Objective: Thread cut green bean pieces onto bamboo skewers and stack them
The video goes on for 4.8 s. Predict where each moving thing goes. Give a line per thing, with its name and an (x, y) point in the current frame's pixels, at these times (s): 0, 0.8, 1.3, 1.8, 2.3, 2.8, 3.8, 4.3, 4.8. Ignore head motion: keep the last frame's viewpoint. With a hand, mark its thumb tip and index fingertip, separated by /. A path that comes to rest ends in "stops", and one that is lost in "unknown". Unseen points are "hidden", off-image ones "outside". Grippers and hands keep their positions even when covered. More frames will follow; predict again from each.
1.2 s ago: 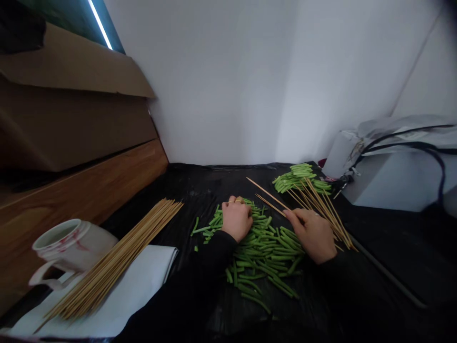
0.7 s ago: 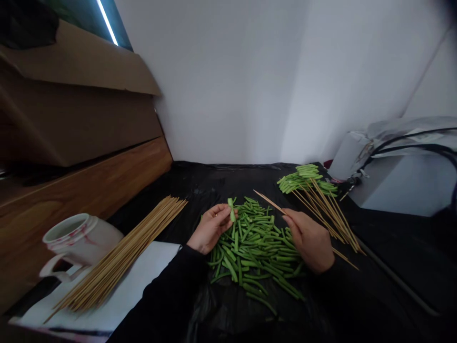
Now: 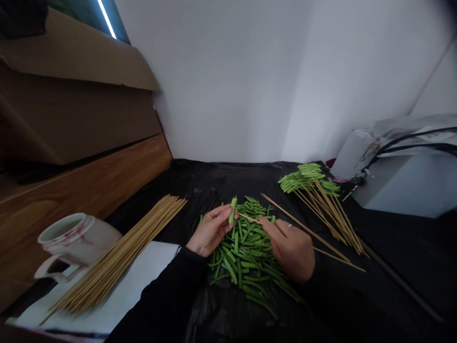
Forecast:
bamboo skewer: (297, 240) (301, 246) (300, 247) (299, 245) (300, 246) (303, 248) (300, 254) stops
thick pale green bean piece: (233, 211) (236, 215) (236, 215) (236, 215) (236, 215) (239, 216) (243, 219) (245, 219) (247, 222)
left hand: (233, 211)/(233, 207) (237, 213)/(237, 209) (237, 214)/(237, 210) (237, 214)/(237, 210) (237, 214)/(238, 210) (240, 216)/(241, 214) (243, 222)/(243, 216) (246, 224)/(245, 218) (249, 226)/(248, 220)
right hand: (273, 230)/(260, 219) (271, 232)/(258, 220) (270, 233)/(258, 220) (271, 233)/(258, 221) (271, 234)/(258, 221) (273, 236)/(258, 223) (268, 237)/(260, 237) stops

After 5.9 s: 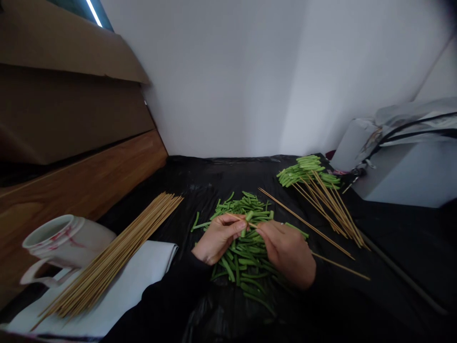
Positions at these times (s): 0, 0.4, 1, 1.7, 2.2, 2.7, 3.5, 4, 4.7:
bamboo skewer: (294, 245) (291, 245) (299, 236) (309, 233) (303, 233) (300, 237) (302, 238) (302, 243) (299, 246)
thick pale green bean piece: (247, 223) (253, 226) (263, 215) (269, 212) (265, 216) (261, 221) (261, 221) (260, 224) (259, 225)
slim green bean piece: hidden hidden hidden hidden (230, 206) (230, 207) (232, 209) (232, 212) (235, 215)
left hand: (249, 225)/(247, 223) (254, 228)/(251, 225) (239, 213)/(242, 213) (248, 234)/(241, 233) (232, 211)/(231, 207) (230, 210)/(230, 205) (233, 211)/(231, 206) (234, 213)/(234, 209) (236, 215)/(237, 212)
right hand: (262, 231)/(258, 239) (260, 233)/(255, 238) (270, 223)/(264, 226) (275, 217)/(271, 219) (273, 222)/(267, 223) (271, 227)/(263, 226) (271, 227)/(262, 225) (269, 229)/(261, 228) (268, 231)/(260, 236)

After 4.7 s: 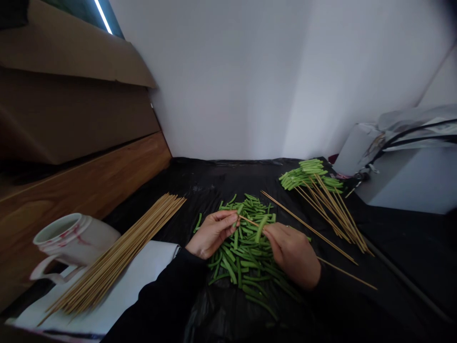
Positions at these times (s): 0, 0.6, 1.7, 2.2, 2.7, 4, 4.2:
bamboo skewer: (301, 249) (295, 252) (313, 240) (309, 238) (301, 238) (301, 244) (304, 245)
thick pale green bean piece: (261, 228) (257, 230) (273, 215) (272, 215) (267, 219) (263, 225) (263, 225)
slim green bean piece: (237, 217) (248, 225) (270, 214) (268, 213) (264, 217) (259, 223) (259, 223)
left hand: (239, 217)/(239, 214) (249, 226)/(247, 226) (241, 220)/(244, 219) (250, 234)/(253, 231) (231, 208)/(231, 204) (234, 211)/(235, 208) (235, 213)/(235, 210)
right hand: (270, 234)/(262, 238) (263, 234)/(258, 241) (278, 219)/(275, 220) (276, 220)/(272, 221) (274, 225)/(267, 225) (269, 230)/(263, 230) (271, 231)/(263, 230)

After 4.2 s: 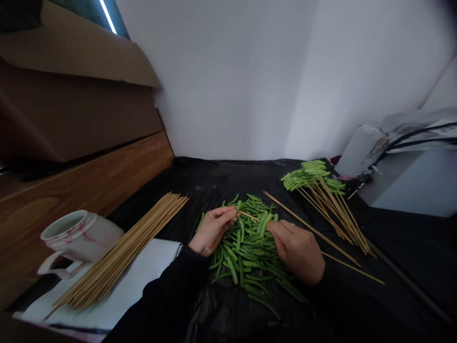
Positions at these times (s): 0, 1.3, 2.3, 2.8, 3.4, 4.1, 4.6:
bamboo skewer: (307, 245) (303, 254) (296, 251) (296, 250) (303, 244) (302, 242) (300, 245)
green bean piece: (239, 210) (242, 216) (254, 222) (250, 223) stops
left hand: (238, 212)/(238, 209) (243, 217)/(242, 214) (260, 233)/(256, 227) (263, 235)/(259, 226) (261, 232)/(258, 227) stops
right hand: (273, 231)/(266, 230) (269, 233)/(269, 243) (265, 232)/(260, 239) (265, 236)/(259, 242) (267, 236)/(258, 232) (266, 236)/(260, 236) (268, 232)/(271, 246)

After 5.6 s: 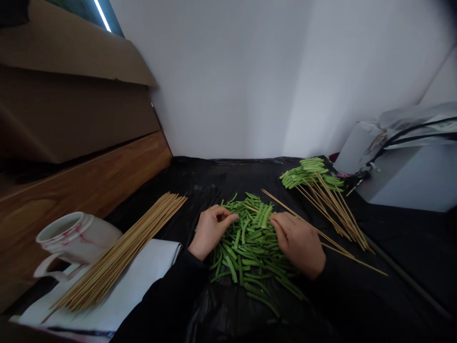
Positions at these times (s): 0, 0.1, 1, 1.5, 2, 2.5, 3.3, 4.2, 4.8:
bamboo skewer: (311, 238) (312, 238) (304, 239) (306, 241) (306, 242) (309, 242) (308, 250) (303, 251) (298, 249)
thick pale green bean piece: (267, 216) (267, 216) (263, 221) (262, 222) (262, 222) (261, 224) (260, 228) stops
slim green bean piece: (264, 214) (264, 214) (260, 219) (258, 221) (258, 220) (258, 222) (256, 226) stops
green bean piece: (260, 212) (260, 213) (255, 218) (255, 219) (254, 220) (254, 220) (253, 224) stops
green bean piece: hidden hidden (233, 207) (237, 206) (237, 207) (238, 210) (241, 213) (241, 214) (246, 222)
left hand: (239, 216)/(234, 223) (243, 219)/(237, 226) (235, 210)/(236, 207) (239, 212)/(240, 209) (239, 212)/(240, 209) (239, 213)/(241, 214) (242, 218)/(243, 219) (243, 220)/(244, 221) (248, 225)/(248, 225)
right hand: (275, 222)/(270, 223) (275, 222)/(270, 222) (275, 228)/(264, 222) (275, 229)/(264, 222) (275, 229)/(263, 223) (275, 231)/(263, 224) (274, 235)/(261, 231) (270, 235)/(262, 240) (267, 233)/(258, 237)

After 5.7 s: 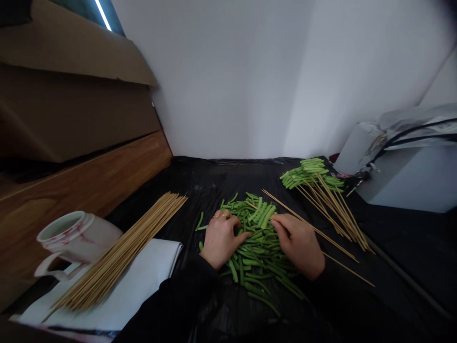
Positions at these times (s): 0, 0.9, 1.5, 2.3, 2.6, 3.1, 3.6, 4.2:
bamboo skewer: (307, 242) (305, 244) (306, 244) (305, 247) (304, 247) (304, 247) (304, 247) (303, 254)
thick pale green bean piece: (268, 216) (263, 223) (263, 223) (261, 226) (262, 228) stops
slim green bean piece: (265, 214) (260, 221) (260, 221) (258, 224) stops
green bean piece: (261, 212) (257, 220) (256, 220) (254, 222) stops
green bean piece: (258, 209) (253, 218) (252, 218) (251, 220) stops
green bean piece: hidden (238, 209) (240, 210) (240, 214) (241, 215) (244, 219) stops
left hand: (250, 233)/(242, 231) (241, 213)/(242, 206) (242, 214)/(242, 208) (241, 215)/(240, 213) (242, 216)/(241, 213) (244, 217)/(242, 215) (244, 219)/(243, 216) (245, 221)/(243, 218)
right hand: (276, 223)/(268, 221) (272, 229)/(263, 226) (272, 228)/(264, 228) (271, 231)/(262, 232) (271, 231)/(264, 236) (270, 231)/(267, 240) (270, 232)/(268, 242) (268, 234)/(263, 241)

